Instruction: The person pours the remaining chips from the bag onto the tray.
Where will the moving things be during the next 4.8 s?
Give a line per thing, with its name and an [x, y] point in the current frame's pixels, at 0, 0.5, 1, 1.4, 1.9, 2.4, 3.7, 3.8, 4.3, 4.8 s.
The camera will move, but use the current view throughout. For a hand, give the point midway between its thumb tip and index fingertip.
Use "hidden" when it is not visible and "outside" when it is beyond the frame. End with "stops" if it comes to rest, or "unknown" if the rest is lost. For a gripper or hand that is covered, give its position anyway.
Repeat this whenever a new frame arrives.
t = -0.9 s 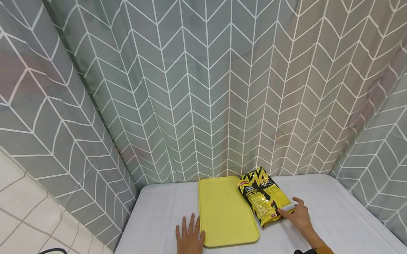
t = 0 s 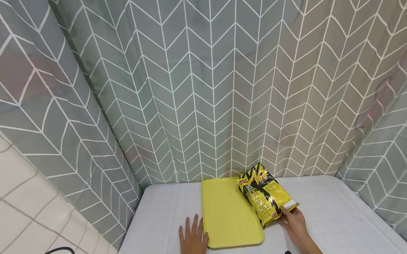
yellow and black chip bag: [268, 195] [267, 194] [264, 191] [263, 192] [262, 196] [260, 196] stops

